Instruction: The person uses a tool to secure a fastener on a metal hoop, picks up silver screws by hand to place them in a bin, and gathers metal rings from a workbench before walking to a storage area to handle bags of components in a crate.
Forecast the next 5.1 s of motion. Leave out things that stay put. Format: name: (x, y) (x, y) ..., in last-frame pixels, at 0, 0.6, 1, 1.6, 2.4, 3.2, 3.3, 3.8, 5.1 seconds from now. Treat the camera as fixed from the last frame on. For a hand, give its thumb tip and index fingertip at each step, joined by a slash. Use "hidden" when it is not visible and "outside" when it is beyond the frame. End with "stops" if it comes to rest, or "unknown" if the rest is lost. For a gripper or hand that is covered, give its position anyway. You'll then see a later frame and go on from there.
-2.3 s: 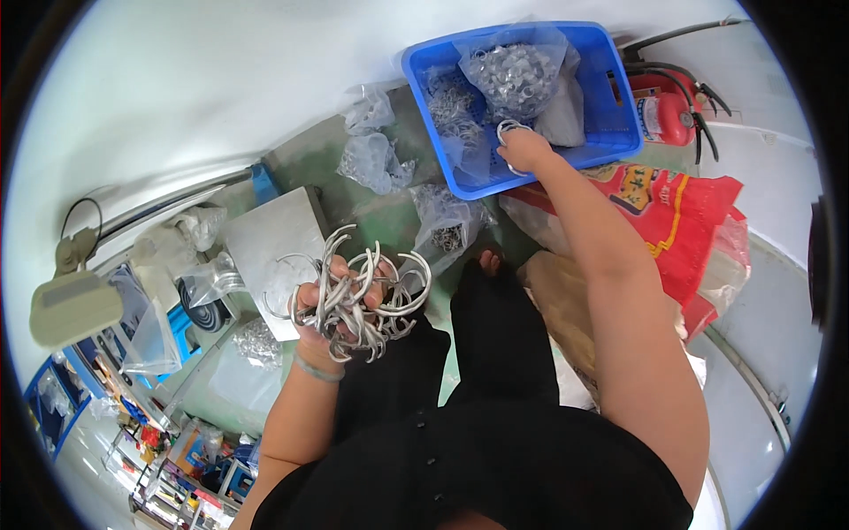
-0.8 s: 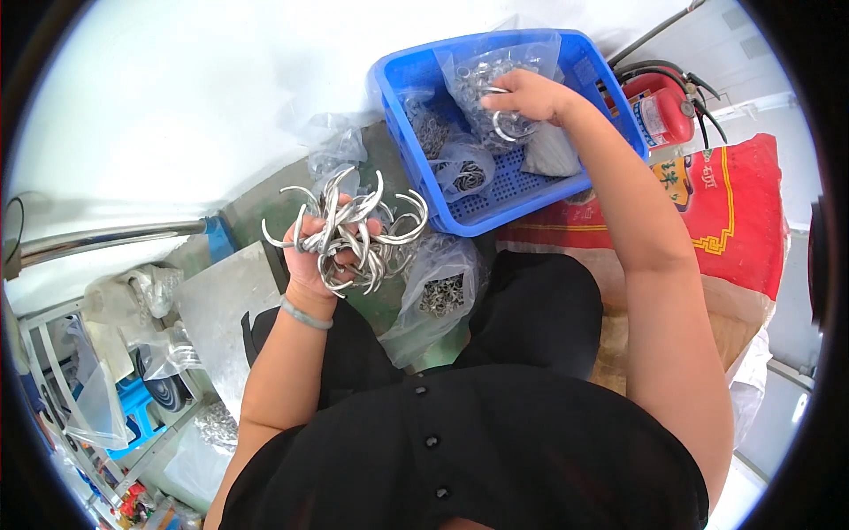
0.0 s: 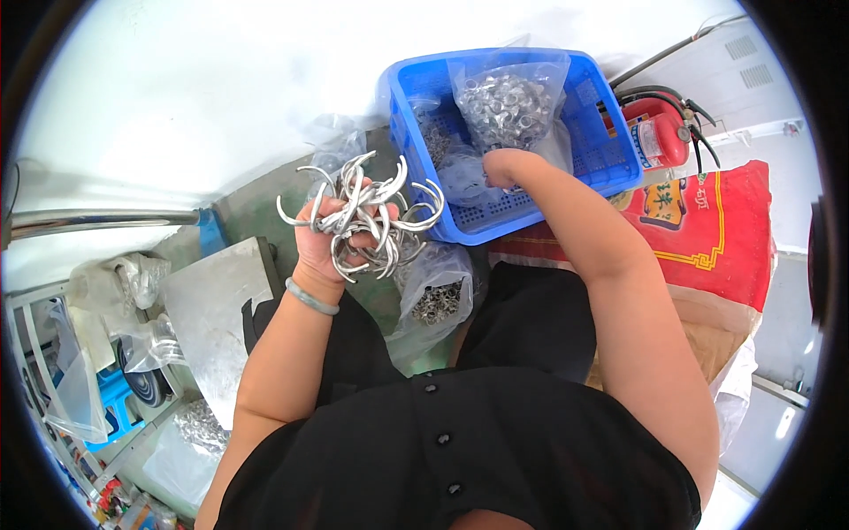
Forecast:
large bunch of silver open bangles: (362, 216) (361, 214) (351, 212) (356, 211) (359, 204) (357, 212) (361, 211) (361, 211) (471, 166)
small bunch of silver open bangles: hidden hidden (479, 150) (498, 166) (509, 169) hidden hidden hidden hidden
clear plastic bag of bangles: (467, 180) (472, 182) (452, 160) (466, 182) (469, 180) (449, 173) (449, 170) (459, 175) (464, 197)
left hand: (332, 202)/(369, 178) (328, 198)/(362, 170) (325, 194)/(358, 165) (319, 198)/(351, 173) (329, 189)/(361, 161) (331, 194)/(364, 168) (332, 193)/(365, 168) (334, 197)/(367, 175) (463, 142)/(471, 151)
right hand: (493, 185)/(497, 178) (497, 190)/(490, 182) (500, 168)/(494, 165) (474, 158)/(484, 161) (493, 163)/(495, 167) (470, 183)/(469, 179) (467, 184)/(464, 182) (483, 168)/(472, 157) (492, 155)/(491, 169)

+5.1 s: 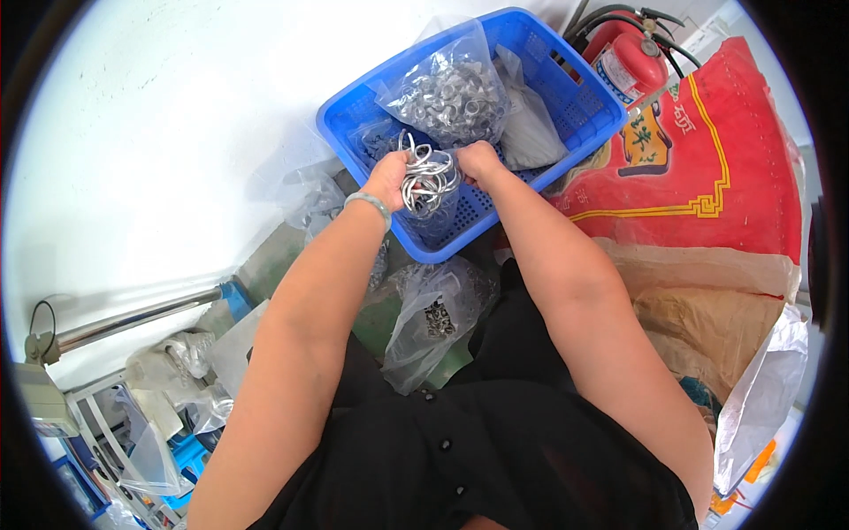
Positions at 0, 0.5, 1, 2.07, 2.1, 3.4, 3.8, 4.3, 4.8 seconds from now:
large bunch of silver open bangles: (427, 178) (422, 175) (456, 183) (431, 186) (431, 186) (431, 186) (431, 186) (431, 186) hidden
clear plastic bag of bangles: (435, 209) (435, 196) (444, 177) (443, 182) (442, 181) (425, 186) stops
ornate silver ring: hidden hidden hidden hidden hidden hidden hidden (328, 139) (303, 241)
ornate silver ring: hidden hidden hidden hidden hidden hidden hidden (344, 138) (308, 225)
ornate silver ring: hidden hidden hidden hidden hidden hidden hidden (350, 152) (322, 247)
left hand: (413, 156)/(425, 161) (413, 162)/(414, 158) (448, 195)/(444, 182) (425, 201)/(427, 191) (421, 201)/(423, 191) (369, 315)/(364, 294) (364, 316)/(359, 296) (284, 214)/(335, 188) (278, 210)/(311, 179)
right hand: (454, 154)/(457, 169) (447, 158)/(452, 169) (462, 149)/(466, 160) (468, 151)/(472, 156) (470, 152)/(476, 156) (453, 89)/(446, 85) (453, 82)/(448, 76) (357, 144)/(347, 131) (345, 232)/(294, 192)

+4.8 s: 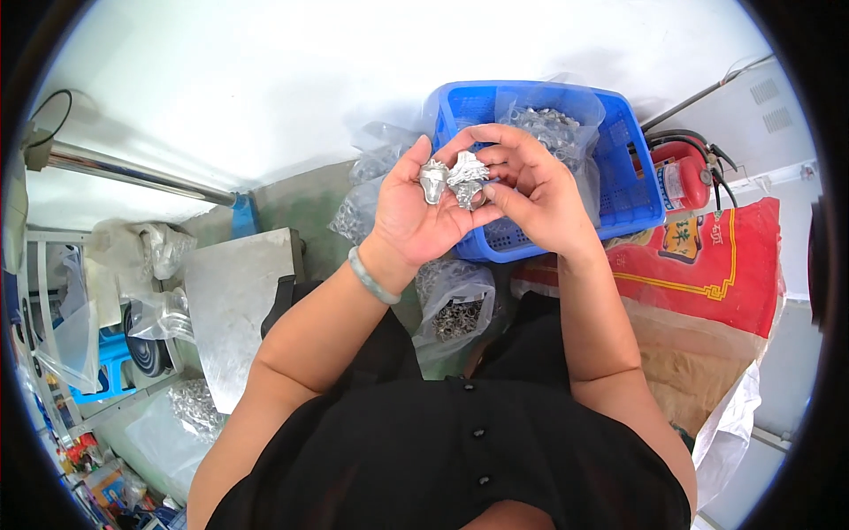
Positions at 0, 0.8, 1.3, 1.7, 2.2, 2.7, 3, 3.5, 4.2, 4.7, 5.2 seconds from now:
ornate silver ring: (432, 180) (437, 190) (433, 195) (445, 206) (444, 186) (430, 175) (448, 188) (434, 166) (427, 165) (417, 154) (416, 149)
ornate silver ring: (467, 168) (474, 182) (471, 177) (502, 167) (482, 159) (459, 151) (464, 168) (453, 158) (447, 157) (437, 144) (435, 138)
ornate silver ring: (468, 193) (470, 207) (454, 205) (470, 207) (469, 194) (480, 169) (485, 162) (479, 164) stops
left hand: (424, 141)/(478, 135) (429, 147)/(487, 156) (435, 160)/(482, 154) (456, 173)/(501, 157) (443, 158)/(492, 141) (428, 139)/(468, 135) (452, 154)/(472, 151) (462, 166)/(466, 143) (461, 166)/(458, 139) (449, 149)/(447, 127) (448, 141)/(445, 120)
right hand: (493, 192)/(480, 135) (500, 192)/(477, 169) (497, 183)/(488, 154) (512, 175)/(510, 158) (508, 173)/(504, 152) (498, 175)/(501, 171) (504, 163)/(507, 141) (493, 169)/(502, 121) (486, 170)/(485, 158) (472, 186)/(486, 181) (470, 192)/(475, 184)

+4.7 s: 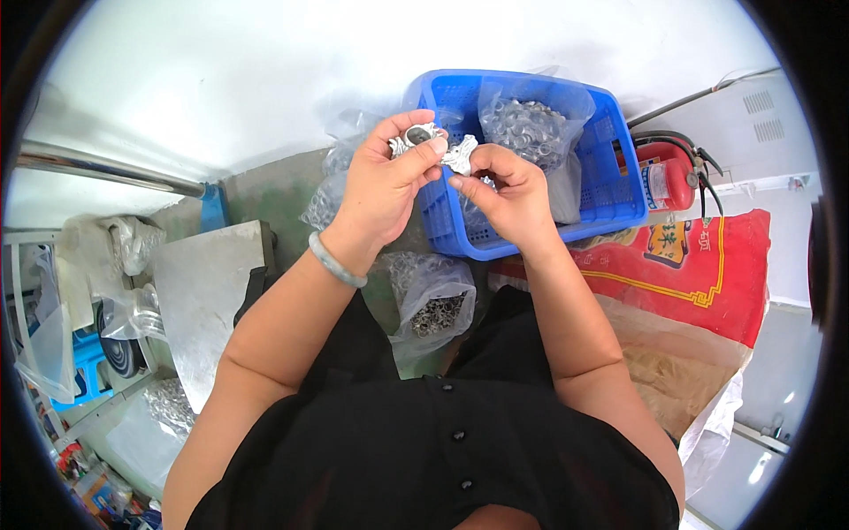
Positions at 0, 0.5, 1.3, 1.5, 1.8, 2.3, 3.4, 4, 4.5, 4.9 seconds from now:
ornate silver ring: (397, 146) (396, 141) (400, 142) (400, 142) (398, 142) (396, 141) (420, 159) (423, 160) (426, 159) (429, 164)
ornate silver ring: (419, 135) (418, 129) (426, 132) (426, 131) (425, 130) (423, 128) (437, 135) (444, 132) stops
ornate silver ring: (460, 154) (457, 158) (450, 156) (442, 157) (445, 160) (449, 157) (477, 140) (482, 139) stops
left hand: (433, 142)/(431, 118) (432, 133)/(429, 110) (430, 134)/(439, 122) (430, 141)/(453, 134) (438, 152)/(466, 149) (425, 131)/(438, 116) (389, 116)/(445, 117) (396, 116)/(450, 113) (401, 115)/(452, 111) (423, 124)/(453, 110)
right hand: (455, 182)/(470, 176) (453, 188)/(459, 180) (450, 188)/(453, 172) (446, 185)/(446, 170) (444, 187)/(443, 171) (452, 184)/(455, 169) (480, 162)/(484, 152) (486, 159)/(490, 150) unknown

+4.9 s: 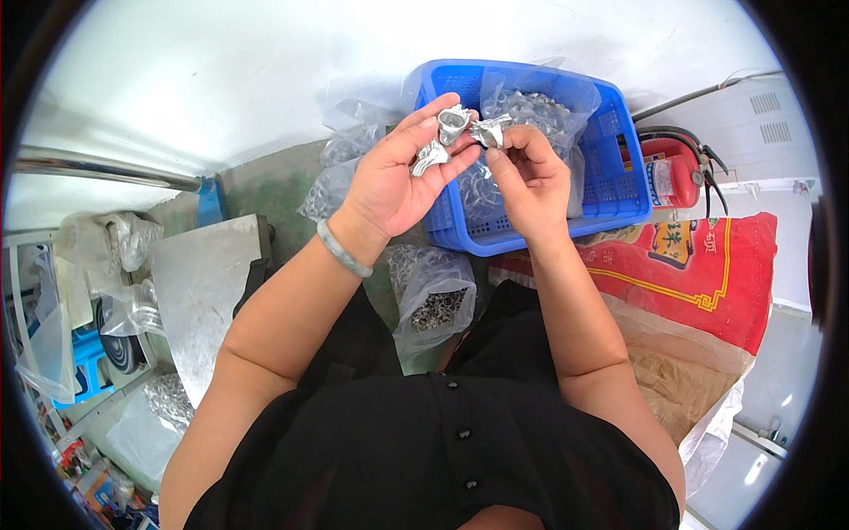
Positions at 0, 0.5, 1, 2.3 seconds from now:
ornate silver ring: (428, 158) (432, 163) (447, 178) (437, 179)
ornate silver ring: (452, 123) (460, 131) (471, 146) (442, 161)
ornate silver ring: (490, 131) (495, 134) (509, 150) (477, 197)
left hand: (423, 117)/(455, 102) (435, 134)/(457, 101) (446, 146)/(478, 122) (413, 117)/(477, 120)
right hand: (492, 155)/(498, 147) (492, 163)/(502, 154) (476, 167)/(502, 137) (457, 187)/(459, 166)

